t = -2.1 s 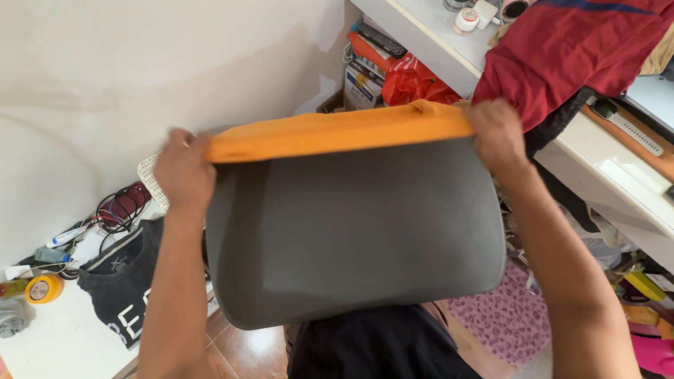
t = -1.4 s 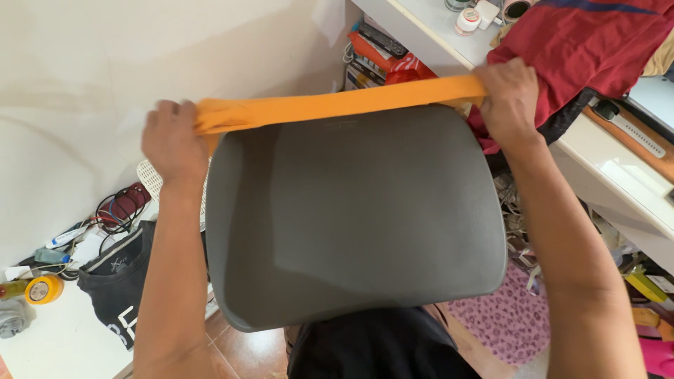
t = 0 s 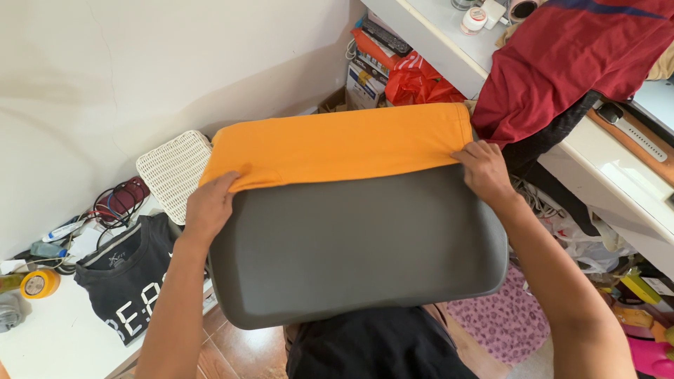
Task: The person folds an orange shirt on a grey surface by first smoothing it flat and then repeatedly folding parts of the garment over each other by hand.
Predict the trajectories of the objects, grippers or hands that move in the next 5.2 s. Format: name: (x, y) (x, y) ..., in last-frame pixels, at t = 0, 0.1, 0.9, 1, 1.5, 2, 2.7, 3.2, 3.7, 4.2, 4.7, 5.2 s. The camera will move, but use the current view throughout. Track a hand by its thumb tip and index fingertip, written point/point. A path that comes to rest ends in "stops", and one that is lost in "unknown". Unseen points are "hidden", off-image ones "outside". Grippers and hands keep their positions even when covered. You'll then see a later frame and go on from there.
orange T-shirt: (339, 146) (340, 148) (339, 160) (339, 159) (339, 149) (338, 151) (340, 169) (341, 185) (344, 175) stops
left hand: (231, 192)/(235, 174) (237, 203)/(243, 179) (238, 228)/(244, 203) (245, 224)/(251, 201) (261, 189)/(255, 170) (247, 202)/(254, 180) (247, 242)/(254, 217) (244, 274)/(253, 253) (249, 244)/(237, 236) (249, 172)/(238, 169) (292, 228)/(288, 213) (291, 241)/(297, 231)
right hand: (466, 161)/(455, 155) (466, 163)/(456, 158) (473, 184)/(464, 177) (470, 184)/(463, 175) (463, 161)/(457, 153) (467, 167)/(459, 160) (478, 204)/(468, 194) (491, 232)/(481, 224) (514, 207)/(499, 198) (473, 158)/(469, 153) (454, 204)/(456, 191) (468, 223)/(451, 209)

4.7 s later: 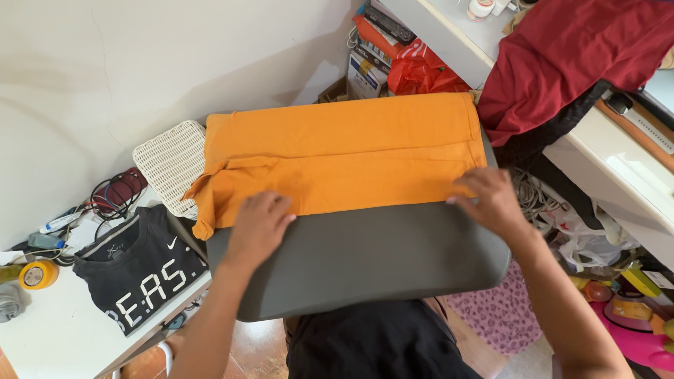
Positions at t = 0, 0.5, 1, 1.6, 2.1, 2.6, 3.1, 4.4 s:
orange T-shirt: (341, 158) (341, 160) (344, 166) (344, 163) (342, 167) (333, 168) (329, 171) (332, 175)
left hand: (291, 218)/(287, 203) (290, 232)/(296, 221) (318, 229)/(313, 222) (291, 224)/(297, 202) (196, 247)/(178, 237) (166, 226)/(178, 220) (178, 231)/(166, 220) (175, 220)/(199, 210)
right hand: (456, 194)/(458, 181) (469, 213)/(453, 198) (441, 205)/(445, 199) (349, 217)/(347, 180) (252, 197)/(239, 172) (242, 157)/(241, 153) (248, 172)/(246, 151) (219, 181)/(218, 175)

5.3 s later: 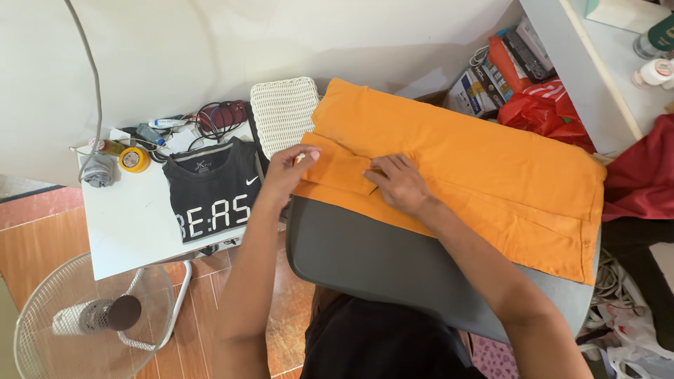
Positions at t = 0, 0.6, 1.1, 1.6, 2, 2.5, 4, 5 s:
orange T-shirt: (451, 179) (451, 181) (456, 180) (453, 171) (456, 172) (450, 192) (440, 209) (427, 209)
left hand: (316, 158)/(318, 152) (314, 164)/(315, 136) (358, 186)/(356, 155) (396, 207)/(402, 170) (396, 172)/(403, 141) (379, 211)/(385, 178) (399, 193)/(398, 161) (389, 165)/(388, 134)
right hand: (383, 182)/(365, 173) (385, 181)/(376, 176) (390, 187)/(387, 174) (447, 193)/(448, 179) (551, 217)/(569, 203) (544, 254)/(565, 234) (406, 210)/(417, 179) (429, 160)/(447, 130)

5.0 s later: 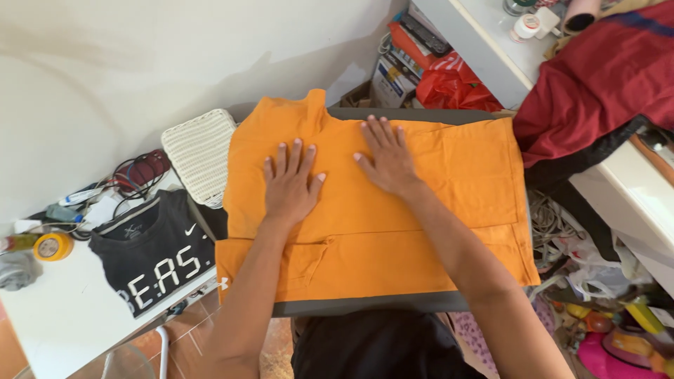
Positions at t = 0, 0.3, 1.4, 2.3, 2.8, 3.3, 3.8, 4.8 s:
left hand: (322, 176)/(311, 146) (355, 177)/(353, 148) (387, 172)/(385, 141) (405, 167)/(406, 134) (386, 159)/(386, 126) (347, 170)/(347, 139) (293, 171)/(283, 140) (296, 179)/(279, 152)
right hand: (358, 158)/(366, 125) (360, 186)/(364, 153) (476, 169)/(499, 144) (445, 171)/(461, 140) (474, 155)/(502, 131) (390, 174)/(401, 139) (342, 172)/(347, 135) (319, 191)/(319, 156)

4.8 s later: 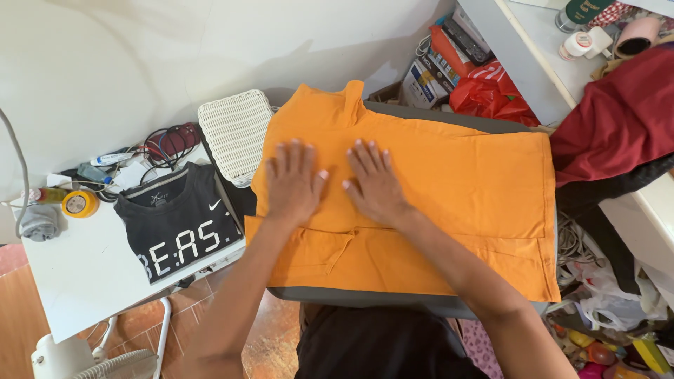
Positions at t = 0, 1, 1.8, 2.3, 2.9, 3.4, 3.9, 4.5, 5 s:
left hand: (324, 172)/(309, 142) (363, 173)/(356, 140) (430, 186)/(434, 152) (439, 160)/(439, 122) (456, 190)/(465, 153) (426, 173)/(429, 133) (381, 163)/(380, 126) (308, 161)/(293, 129) (320, 179)/(305, 149)
right hand: (345, 186)/(349, 152) (393, 155)/(404, 124) (464, 178)/(481, 151) (513, 149)/(539, 126) (498, 185)/(526, 158) (452, 162)/(475, 129) (396, 162)/(409, 128) (351, 170)/(356, 137) (330, 184)/(332, 148)

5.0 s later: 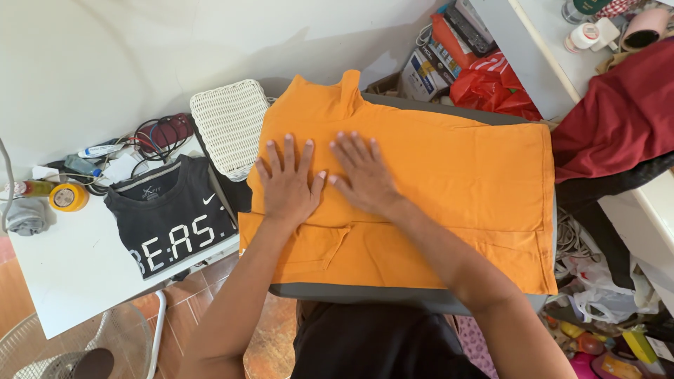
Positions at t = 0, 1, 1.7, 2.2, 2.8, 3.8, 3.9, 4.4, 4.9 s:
orange T-shirt: (402, 195) (405, 197) (395, 193) (395, 188) (398, 191) (406, 216) (405, 219) (407, 185) (406, 191)
left hand: (323, 174)/(309, 142) (422, 179)/(418, 130) (455, 186)/(461, 137) (459, 183)/(469, 140) (377, 107)/(391, 89) (333, 179)/(341, 169) (331, 191)/(341, 176) (337, 158)/(344, 144) (333, 179)/(341, 166)
right hand: (333, 179)/(336, 142) (436, 158)/(449, 127) (501, 151)/(527, 127) (506, 168)/(531, 143) (530, 136)/(526, 119) (543, 209)/(532, 194) (538, 215)/(528, 200) (539, 184)/(528, 171) (541, 208)/(530, 192)

